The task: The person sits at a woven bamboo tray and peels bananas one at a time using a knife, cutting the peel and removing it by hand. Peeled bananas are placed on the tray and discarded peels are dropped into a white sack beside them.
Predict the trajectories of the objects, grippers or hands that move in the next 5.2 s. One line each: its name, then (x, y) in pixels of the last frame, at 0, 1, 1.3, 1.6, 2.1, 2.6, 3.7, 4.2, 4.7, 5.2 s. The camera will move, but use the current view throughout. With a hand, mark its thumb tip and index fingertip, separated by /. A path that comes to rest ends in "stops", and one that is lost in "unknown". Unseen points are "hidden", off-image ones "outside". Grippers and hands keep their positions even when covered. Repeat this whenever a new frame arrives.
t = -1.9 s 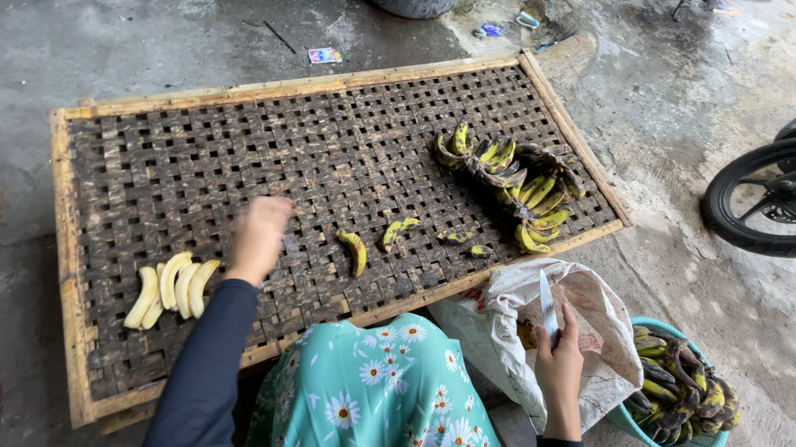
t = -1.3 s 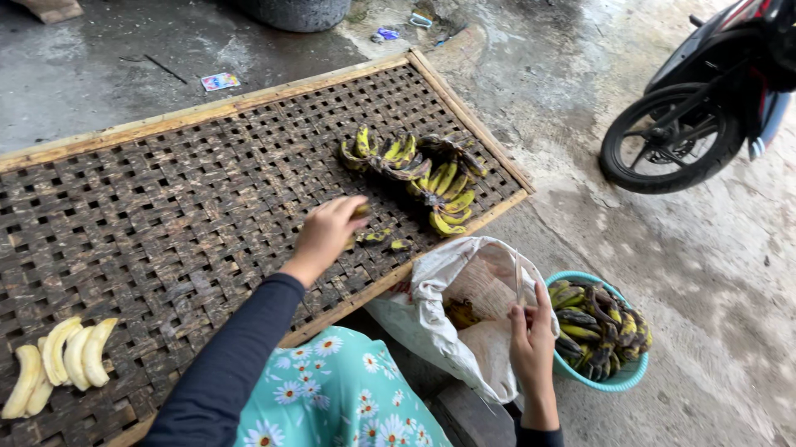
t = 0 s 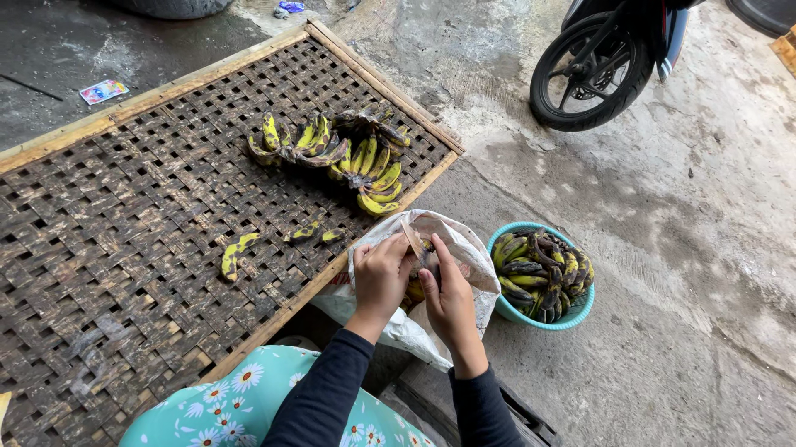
kitchen knife: (419, 251) (443, 258) (444, 265) (436, 290) (392, 260) (417, 243) (438, 242) (448, 264) (441, 279) (449, 240)
small yellow banana: (418, 255) (420, 253) (412, 238) (339, 213) (378, 225) (390, 234) (414, 247) (426, 261) (397, 255) (405, 272)
left hand: (413, 252)/(409, 240) (406, 250)/(426, 241) (409, 240)/(412, 220) (331, 208)/(324, 189) (372, 222)/(382, 212) (390, 240)/(404, 223) (408, 241)/(409, 237) (415, 255)/(416, 244) (369, 233)/(400, 233) (422, 287)/(422, 255)
right hand: (422, 272)/(437, 237) (456, 250)/(437, 255) (457, 246)/(432, 258) (443, 267)/(436, 271) (402, 279)/(402, 238) (437, 258)/(429, 229) (426, 235)/(421, 227) (427, 265)/(431, 254) (418, 278)/(415, 274) (465, 229)/(460, 227)

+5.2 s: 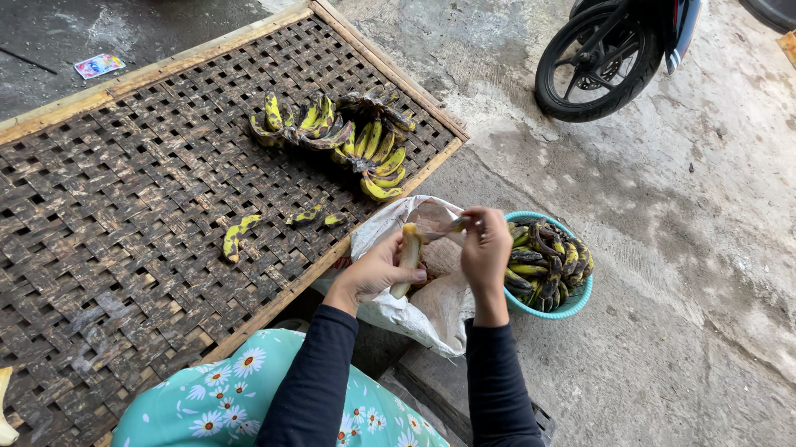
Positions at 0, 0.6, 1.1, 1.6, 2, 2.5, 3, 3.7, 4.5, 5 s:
kitchen knife: (453, 227) (447, 249) (430, 231) (482, 237) (452, 244) (454, 239) (456, 236) (384, 283) (370, 272) (375, 263)
small yellow banana: (408, 258) (394, 234) (405, 239) (385, 218) (393, 233) (395, 237) (378, 229) (353, 240) (350, 241) (360, 244)
left hand: (424, 274)/(424, 242) (387, 218)/(387, 216) (402, 228)/(402, 219) (364, 209)/(377, 196) (372, 212)/(392, 206) (377, 215)/(397, 215) (375, 204)/(364, 204) (322, 210)/(342, 207) (312, 208)/(335, 207) (327, 208)/(350, 214)
right hand: (469, 217)/(464, 215) (428, 249)/(431, 238) (417, 225)/(414, 225) (472, 224)/(460, 223) (424, 246)/(425, 226) (419, 229)/(421, 227) (446, 248)/(446, 240) (392, 298)/(389, 261) (379, 288)/(371, 259) (379, 272)/(372, 244)

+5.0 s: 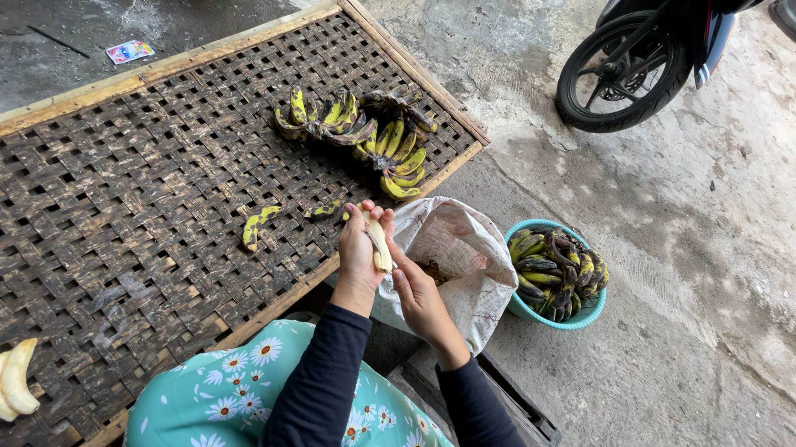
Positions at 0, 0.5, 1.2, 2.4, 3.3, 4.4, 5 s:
kitchen knife: (391, 261) (370, 246) (335, 220) (474, 275) (455, 233) (456, 272) (457, 256)
small yellow banana: (377, 241) (379, 240) (316, 215) outside hidden hidden hidden
small yellow banana with dark patches: (255, 225) (255, 225) (255, 225) (286, 215) (428, 210) (393, 197) (419, 211)
left hand: (346, 204)/(369, 210) (349, 207)/(371, 212) (303, 183)/(313, 159) (287, 221)/(268, 202) (431, 215)/(426, 188) (389, 194)/(383, 173) (426, 217)/(417, 194)
right hand: (394, 271)/(389, 242) (388, 257)/(384, 225) (343, 222)/(326, 173) (507, 258)/(466, 252) (442, 242)/(472, 200) (471, 251)/(451, 262) (463, 249)/(469, 225)

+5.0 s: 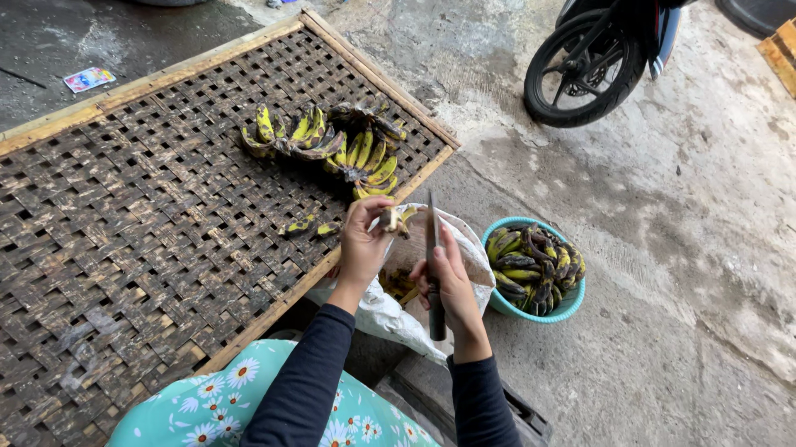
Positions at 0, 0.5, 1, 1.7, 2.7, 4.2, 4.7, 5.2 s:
kitchen knife: (434, 261) (427, 276) (422, 267) (427, 274) (431, 271) (438, 233) (438, 237) (437, 245)
small yellow banana with dark patches: (393, 220) (368, 203) (406, 236) (375, 217) (393, 221) (398, 218) (407, 237) (396, 225)
left hand: (400, 225)/(389, 203) (368, 209)/(355, 190) (415, 238)/(415, 219) (379, 218)/(369, 200) (389, 218)/(404, 209) (404, 228)/(402, 222) (398, 224)/(398, 221) (388, 230)/(389, 222)
right hand: (439, 253)/(445, 229) (437, 256)/(423, 243) (436, 249)/(409, 255) (426, 265)/(440, 245) (429, 264)/(421, 236) (409, 236)/(416, 219) (420, 240)/(416, 227) (418, 243)/(417, 242)

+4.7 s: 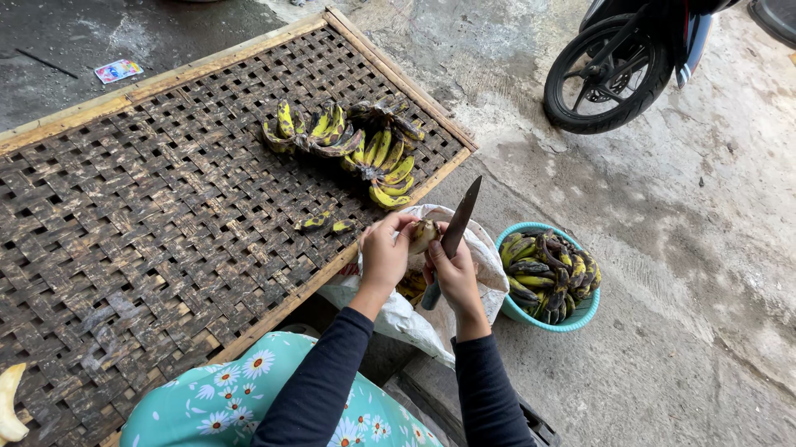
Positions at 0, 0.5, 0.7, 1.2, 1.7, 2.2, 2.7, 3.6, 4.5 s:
kitchen knife: (453, 238) (451, 246) (479, 231) (468, 235) (488, 255) (436, 249) (463, 217) hidden (367, 273)
small yellow banana with dark patches: (422, 237) (411, 225) (433, 236) (435, 249) (363, 220) (389, 223) (395, 215) (388, 232) (344, 233)
left hand: (413, 224)/(413, 221) (403, 230)/(403, 221) (427, 243)/(425, 220) (431, 243)/(436, 238) (344, 208)/(352, 200) (391, 217)/(386, 203) (414, 239)/(414, 214) (388, 212)/(392, 223) (300, 194)/(332, 189)
right hand: (435, 241)/(431, 228) (432, 243)/(432, 242) (447, 237)/(453, 223) (439, 240)/(442, 237) (462, 245)/(465, 245) (417, 250)/(420, 241) (442, 227)/(437, 223) (393, 263)/(408, 242) (376, 292)/(370, 257)

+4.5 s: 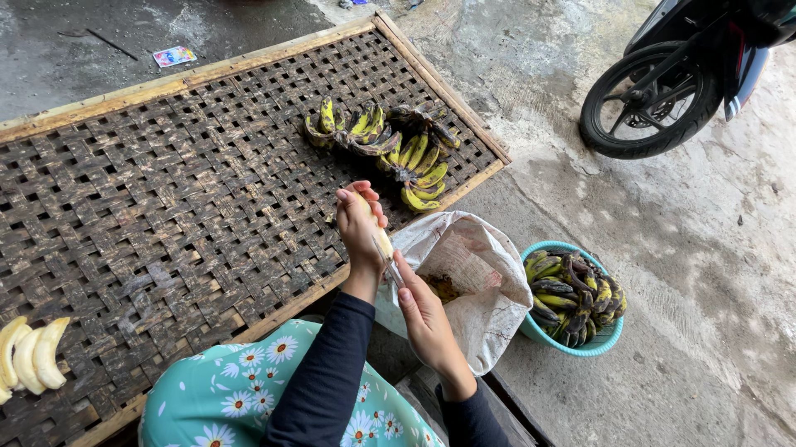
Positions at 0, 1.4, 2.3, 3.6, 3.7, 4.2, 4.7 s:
kitchen knife: (393, 271) hidden (376, 203) (487, 326) (493, 305) (500, 311) (477, 291)
small yellow banana with dark patches: (373, 230) (390, 238) (367, 211) (80, 320) stops
tiny blackened banana: (343, 216) (343, 216) (343, 216) (343, 216) (343, 216) (395, 220) (457, 226)
left hand: (337, 188)/(367, 187) (364, 197)/(387, 207) (377, 183)/(380, 172) (302, 213)/(296, 205) (348, 227)/(345, 211) (351, 216)/(348, 211) (442, 228)/(449, 215)
right hand: (400, 291)/(398, 256) (399, 262)/(398, 232) (385, 229)/(388, 179) (490, 279)/(489, 265) (495, 294)/(490, 280) (507, 306)/(491, 295) (484, 270)/(494, 235)

